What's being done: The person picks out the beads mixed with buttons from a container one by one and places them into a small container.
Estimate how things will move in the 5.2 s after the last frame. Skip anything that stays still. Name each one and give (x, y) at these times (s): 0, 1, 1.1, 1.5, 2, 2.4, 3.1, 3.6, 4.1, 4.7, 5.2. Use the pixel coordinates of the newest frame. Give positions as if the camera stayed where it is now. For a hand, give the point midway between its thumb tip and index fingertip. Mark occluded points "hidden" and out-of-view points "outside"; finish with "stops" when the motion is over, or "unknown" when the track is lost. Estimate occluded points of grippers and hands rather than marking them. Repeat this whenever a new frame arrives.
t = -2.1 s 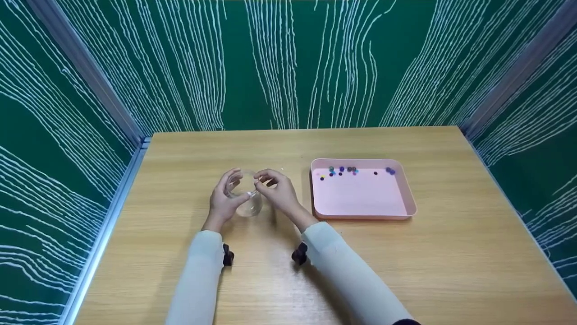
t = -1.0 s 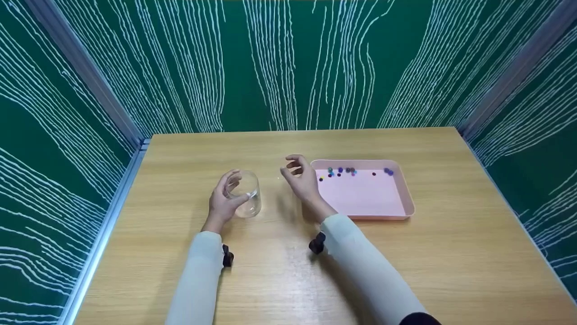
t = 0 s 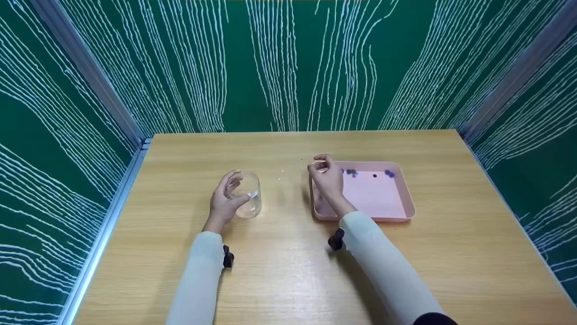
right hand: (324, 161) (338, 163) (338, 164) (341, 167) (343, 171) stops

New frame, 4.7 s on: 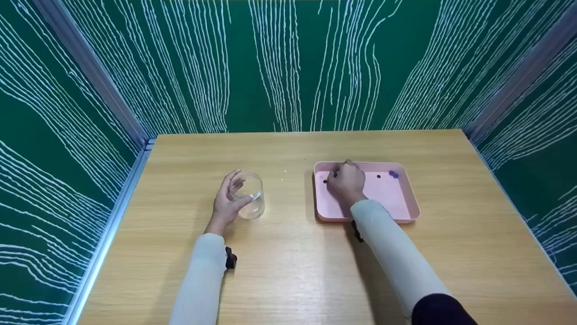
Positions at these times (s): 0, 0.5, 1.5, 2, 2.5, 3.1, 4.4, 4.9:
green bead: (335, 172) (333, 172) (332, 173) (331, 173) (329, 172) (325, 171) (309, 168) (303, 170)
right hand: (344, 172) (344, 174) (343, 173) (344, 172) (341, 171) (337, 171) (322, 169) (316, 170)

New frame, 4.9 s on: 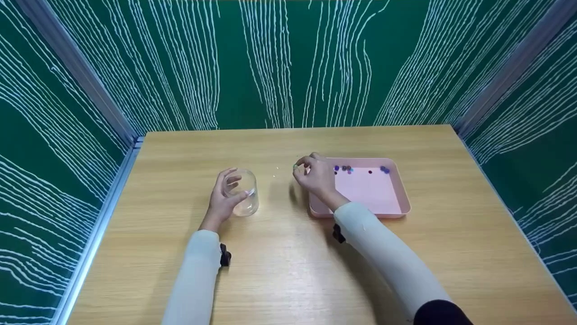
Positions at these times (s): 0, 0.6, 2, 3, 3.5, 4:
green bead: (295, 166) (287, 169) (278, 173) (261, 177) (255, 181) (252, 184)
right hand: (308, 166) (300, 168) (291, 172) (273, 175) (267, 178) (263, 182)

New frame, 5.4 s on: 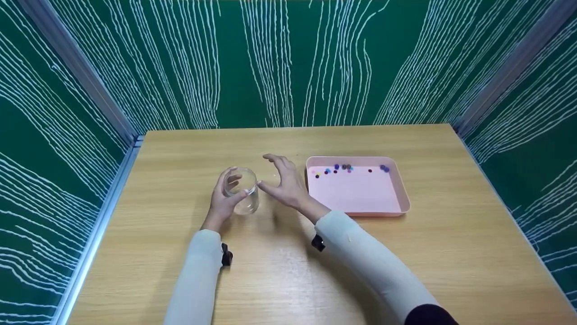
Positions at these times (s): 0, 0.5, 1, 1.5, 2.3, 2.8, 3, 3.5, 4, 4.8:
right hand: (272, 167) (281, 163) (291, 157) (301, 154) (316, 152) (325, 151) (331, 151) (344, 155) (352, 159) (357, 164)

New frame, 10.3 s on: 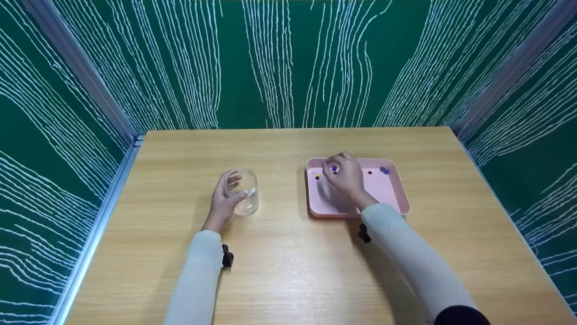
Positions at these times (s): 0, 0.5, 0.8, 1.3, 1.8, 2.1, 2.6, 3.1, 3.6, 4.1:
olive-brown bead: (324, 164) (314, 166) (309, 167) (303, 168) (296, 168) (292, 169) (282, 171) (272, 173) (262, 177) (256, 181)
right hand: (336, 164) (326, 165) (322, 165) (316, 166) (309, 168) (304, 168) (294, 170) (284, 172) (275, 177) (268, 180)

